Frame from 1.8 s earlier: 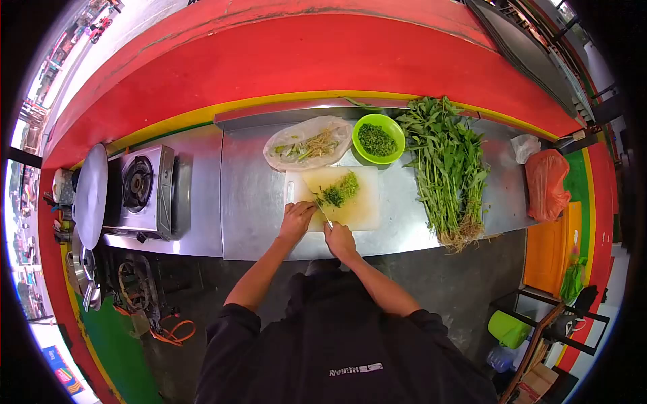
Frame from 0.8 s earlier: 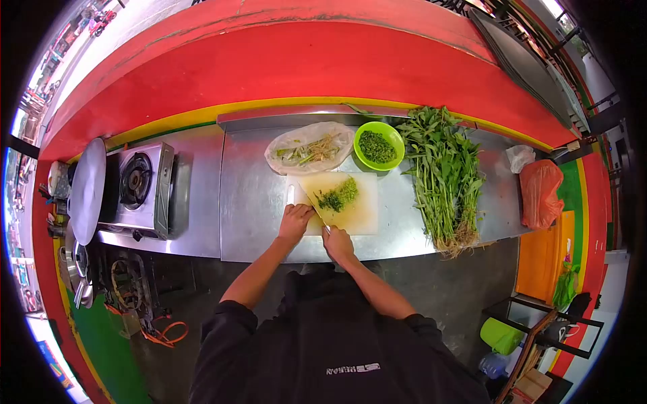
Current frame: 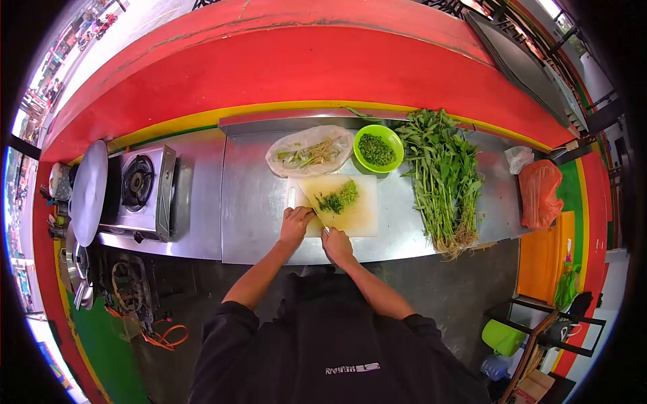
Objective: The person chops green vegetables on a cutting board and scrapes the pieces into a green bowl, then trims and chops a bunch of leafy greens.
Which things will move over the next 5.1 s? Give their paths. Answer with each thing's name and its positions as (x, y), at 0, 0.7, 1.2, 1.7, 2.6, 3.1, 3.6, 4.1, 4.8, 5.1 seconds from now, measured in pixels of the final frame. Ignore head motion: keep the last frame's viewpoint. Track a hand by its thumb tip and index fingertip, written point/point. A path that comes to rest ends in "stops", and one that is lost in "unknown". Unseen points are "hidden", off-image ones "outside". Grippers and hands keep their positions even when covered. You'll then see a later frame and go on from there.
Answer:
kitchen knife: (316, 213) (329, 213) (324, 223) (325, 222) (319, 219) (320, 219) (316, 214) (318, 219) (317, 219) (312, 212)
right hand: (323, 227)/(330, 234) (337, 230)/(343, 239) (332, 239)/(339, 248) (332, 239)/(341, 247) (327, 235)/(334, 241) (328, 234)/(334, 241) (324, 229)/(330, 236) (323, 233)/(331, 240) (324, 234)/(331, 241) (319, 225)/(327, 232)

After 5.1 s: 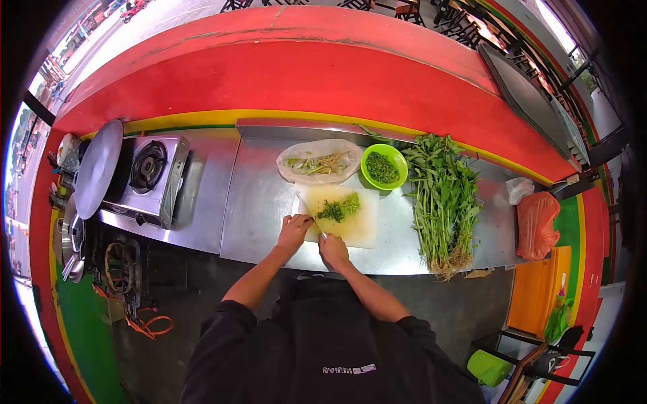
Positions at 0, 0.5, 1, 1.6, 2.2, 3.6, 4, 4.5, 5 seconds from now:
right hand: (320, 233)/(326, 240) (322, 239)/(327, 247) (320, 240)/(325, 248) (321, 240)/(325, 247) (319, 234)/(324, 241) (319, 240)/(327, 247) (320, 245)/(326, 253) stops

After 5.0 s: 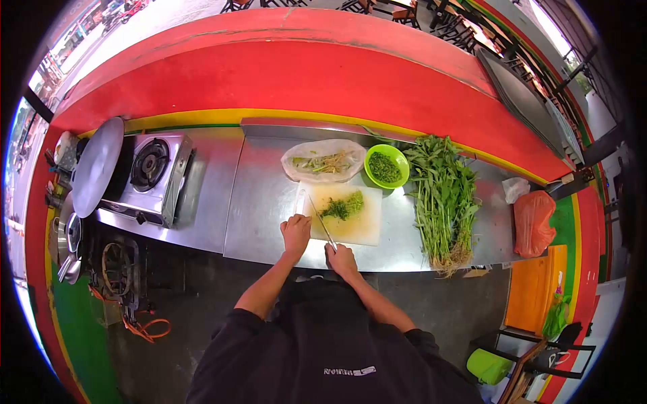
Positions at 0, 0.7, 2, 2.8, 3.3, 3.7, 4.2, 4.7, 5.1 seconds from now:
kitchen knife: (323, 224) (357, 221) (382, 207) (387, 220) (392, 221) (395, 224) (407, 221) (420, 200) (423, 205)
white cutting board: (338, 213) (338, 213) (338, 213) (333, 217) (338, 224) (349, 229) (354, 234) (361, 207) (368, 203)
pile of chopped greens: (343, 206) (343, 206) (343, 206) (343, 206) (347, 217) (359, 221) (365, 226) (373, 194) (380, 191)
left hand: (309, 219)/(310, 216) (333, 227)/(324, 209) (347, 199)/(340, 184) (303, 208)/(290, 205) (303, 228)/(297, 231) (333, 228)/(331, 235) (337, 238)/(334, 245) (344, 206)/(342, 212) (351, 197)/(349, 205)
right hand: (328, 242)/(334, 250) (362, 235)/(365, 241) (389, 214)/(394, 219) (396, 230)/(397, 235) (402, 233)/(403, 241) (404, 234)/(405, 242) (418, 236)/(417, 245) (432, 216)/(430, 209) (439, 216)/(435, 207)

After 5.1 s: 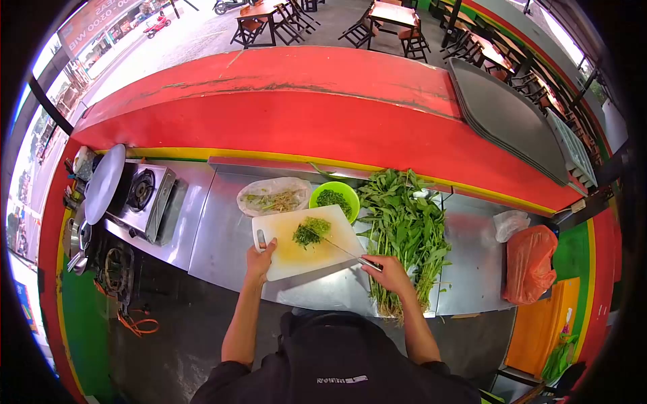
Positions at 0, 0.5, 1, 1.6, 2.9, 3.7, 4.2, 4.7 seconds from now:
kitchen knife: (346, 252) (351, 244) (356, 235) (342, 244) (341, 238) (334, 235) (333, 230) (345, 222)
pile of chopped greens: (311, 232) (310, 233) (309, 234) (306, 232) (315, 221) (326, 212) (328, 209) hidden
right hand: (363, 265)/(363, 255) (366, 256)/(366, 247) (369, 246)/(370, 236) (363, 253)/(361, 247) (363, 250)/(360, 243) (356, 245)/(353, 237) (358, 238)/(356, 232) (358, 226)/(359, 227)

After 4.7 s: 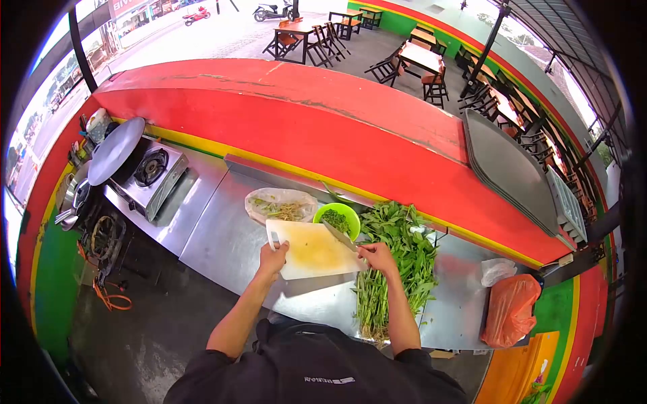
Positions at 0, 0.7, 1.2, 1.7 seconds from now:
kitchen knife: (346, 240) (339, 249) (351, 238) (332, 249)
right hand: (357, 246)/(357, 248) (362, 257)/(359, 255) (365, 246)/(363, 243) (353, 259)/(351, 255)

